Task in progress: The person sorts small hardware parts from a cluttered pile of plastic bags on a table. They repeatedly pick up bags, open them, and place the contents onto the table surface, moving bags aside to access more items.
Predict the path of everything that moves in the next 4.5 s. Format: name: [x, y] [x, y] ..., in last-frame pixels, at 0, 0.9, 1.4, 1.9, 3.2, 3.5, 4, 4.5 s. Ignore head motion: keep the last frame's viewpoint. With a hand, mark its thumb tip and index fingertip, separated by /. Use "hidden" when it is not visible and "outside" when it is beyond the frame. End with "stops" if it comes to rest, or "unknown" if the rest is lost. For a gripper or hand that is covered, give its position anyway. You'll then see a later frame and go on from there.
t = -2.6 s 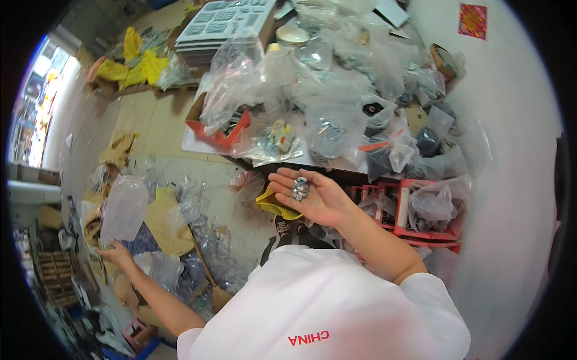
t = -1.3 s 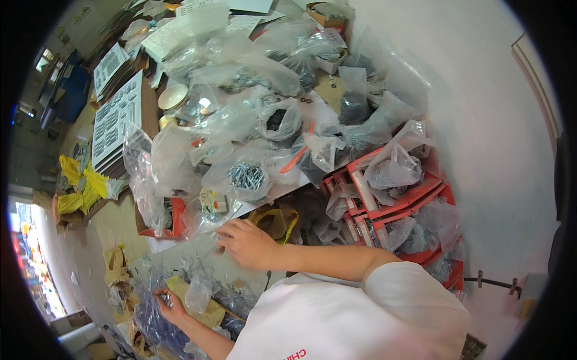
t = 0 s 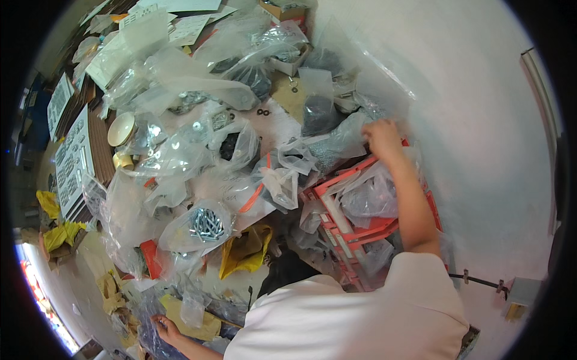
handful of metal nuts: [160, 325] [158, 305] [169, 288] [213, 272] [183, 272] [187, 274] hidden hidden
large clear zip bag with nuts: [383, 83] [383, 83] [383, 83] [383, 83] [382, 82] [409, 71] [335, 51] [281, 118]
open plastic bag of silver nuts: [352, 135] [356, 138] [366, 129] stops
left hand: [153, 322]/[150, 316] [147, 301]/[145, 292] [155, 291]/[151, 273] [185, 289]/[192, 257] [178, 272]/[178, 265] [178, 273]/[178, 267] [182, 254]/[184, 248] [188, 267]/[191, 261]
right hand: [370, 137]/[365, 133] [379, 124]/[382, 124] [397, 113]/[398, 113] [209, 246]/[193, 250] [403, 68]/[412, 61] [439, 42]/[444, 43] [362, 13]/[366, 6] [379, 104]/[374, 100]

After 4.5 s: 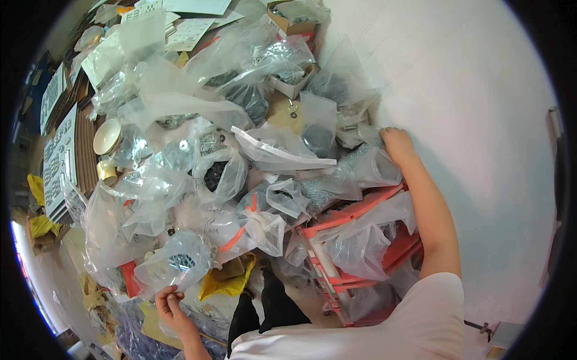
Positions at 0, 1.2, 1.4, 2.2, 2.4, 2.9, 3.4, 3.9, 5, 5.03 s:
large clear zip bag with nuts: [281, 150] [281, 150] [281, 150] [281, 150] [281, 150] [281, 150] [281, 150] [270, 159] [132, 280] [130, 270]
open plastic bag of silver nuts: [370, 165] [370, 165] [370, 165] [383, 157] [382, 157] [379, 160] [368, 164] stops
left hand: [169, 295]/[172, 290] [170, 292]/[173, 286] [170, 292]/[172, 287] [171, 283]/[174, 279] [172, 284]/[176, 279] [178, 287]/[181, 283] [180, 292]/[183, 286] [192, 299]/[193, 291] outside/[167, 290] [161, 357]/[170, 282]
right hand: [387, 137]/[383, 133] [374, 134]/[373, 127] [368, 132]/[370, 126] [409, 142]/[411, 138] [407, 149]/[410, 145] [400, 153]/[403, 150] [351, 140]/[349, 128] [252, 134]/[252, 119] [466, 226]/[453, 210] [449, 195]/[437, 180]

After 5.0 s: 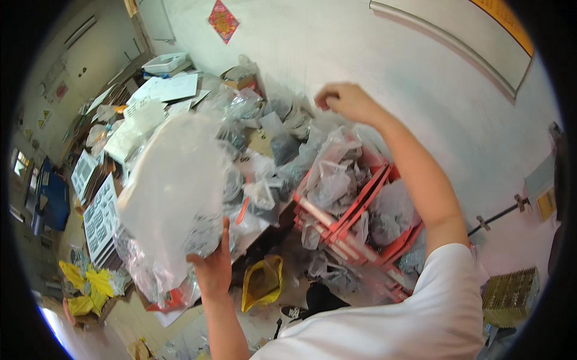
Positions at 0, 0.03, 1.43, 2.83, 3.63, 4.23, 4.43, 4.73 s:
large clear zip bag with nuts: [176, 189] [175, 187] [299, 102] [319, 98] [328, 100] [326, 100] [327, 99] [319, 100]
left hand: [182, 264]/[195, 223] [184, 256]/[198, 218] [272, 109]/[272, 110] [308, 81]/[283, 83] [318, 88]/[310, 78] [319, 82]/[307, 75] [318, 80]/[302, 76] [311, 79]/[292, 78]
right hand: [326, 100]/[314, 101] [331, 104]/[321, 103] [338, 100]/[340, 98] [343, 120]/[341, 120] [337, 122]/[337, 123] [342, 124]/[340, 123] [340, 124]/[339, 125] [336, 130]/[336, 128]

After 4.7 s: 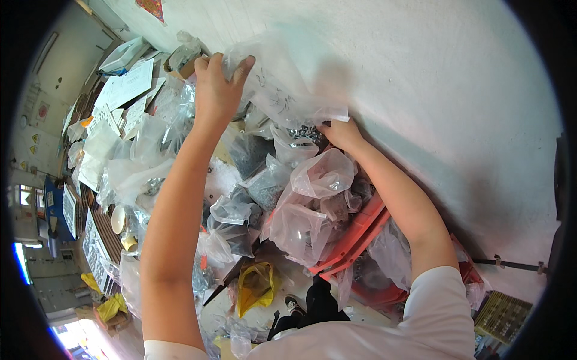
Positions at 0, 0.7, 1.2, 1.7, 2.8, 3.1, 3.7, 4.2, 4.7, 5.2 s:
large clear zip bag with nuts: [284, 85] [267, 73] [282, 83] [280, 83] [281, 96] [283, 94] [286, 108] [305, 112] [303, 105] [295, 113]
left hand: [254, 62]/[226, 65] [231, 53]/[210, 61] [250, 65]/[229, 62] [224, 65]/[228, 59] [212, 72]/[218, 65] [210, 71]/[218, 64] [213, 91]/[218, 79] [256, 78]/[261, 65] [258, 74]/[265, 64] [242, 85]/[247, 74]
right hand: [320, 122]/[320, 117] [316, 98]/[322, 101] [319, 121]/[327, 120] [316, 118]/[319, 111] [329, 119]/[332, 118] [328, 118]/[331, 117] [340, 122]/[338, 121] [334, 107]/[330, 106] [336, 107]/[332, 103] [340, 102]/[336, 99]

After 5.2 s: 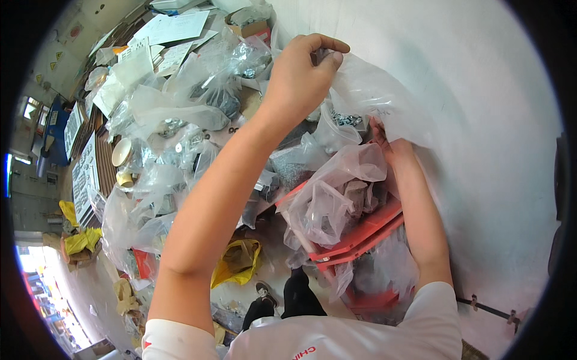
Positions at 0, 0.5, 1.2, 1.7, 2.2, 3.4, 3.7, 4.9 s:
large clear zip bag with nuts: [379, 97] [362, 84] [75, 195] outside outside hidden hidden hidden
open plastic bag of silver nuts: [341, 128] [341, 128] [341, 128] hidden hidden [344, 118] [342, 121] [352, 104]
left hand: [338, 56]/[342, 50] [310, 49]/[316, 46] [84, 257]/[82, 248] outside outside [210, 311]/[212, 309] [210, 308]/[212, 307] [227, 316]/[229, 314]
right hand: [388, 111]/[384, 107] [392, 110]/[390, 108] [369, 136]/[365, 132] [377, 89]/[373, 83] [396, 84]/[392, 79] [359, 98]/[362, 94] [357, 101]/[366, 101] [268, 62]/[271, 59]

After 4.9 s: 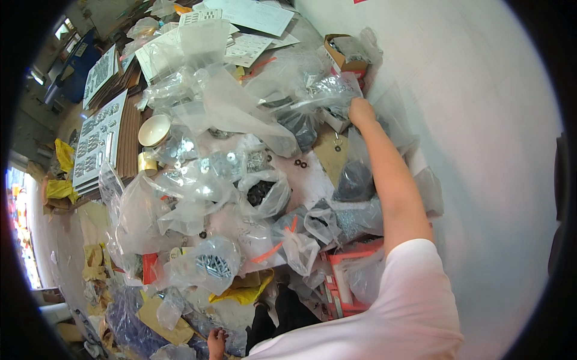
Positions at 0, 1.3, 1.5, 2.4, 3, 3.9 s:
clear bag with black handwriting: [339, 89] [365, 70] [364, 72] [351, 90] [346, 97] [353, 87]
left hand: [220, 332]/[221, 330] [250, 289]/[250, 282] [257, 265]/[255, 255] [269, 247]/[264, 241] stops
right hand: [354, 106]/[357, 103] [391, 60]/[385, 59] [389, 62]/[384, 60] [361, 94]/[365, 94] [359, 111]/[367, 107] [368, 108]/[370, 109]

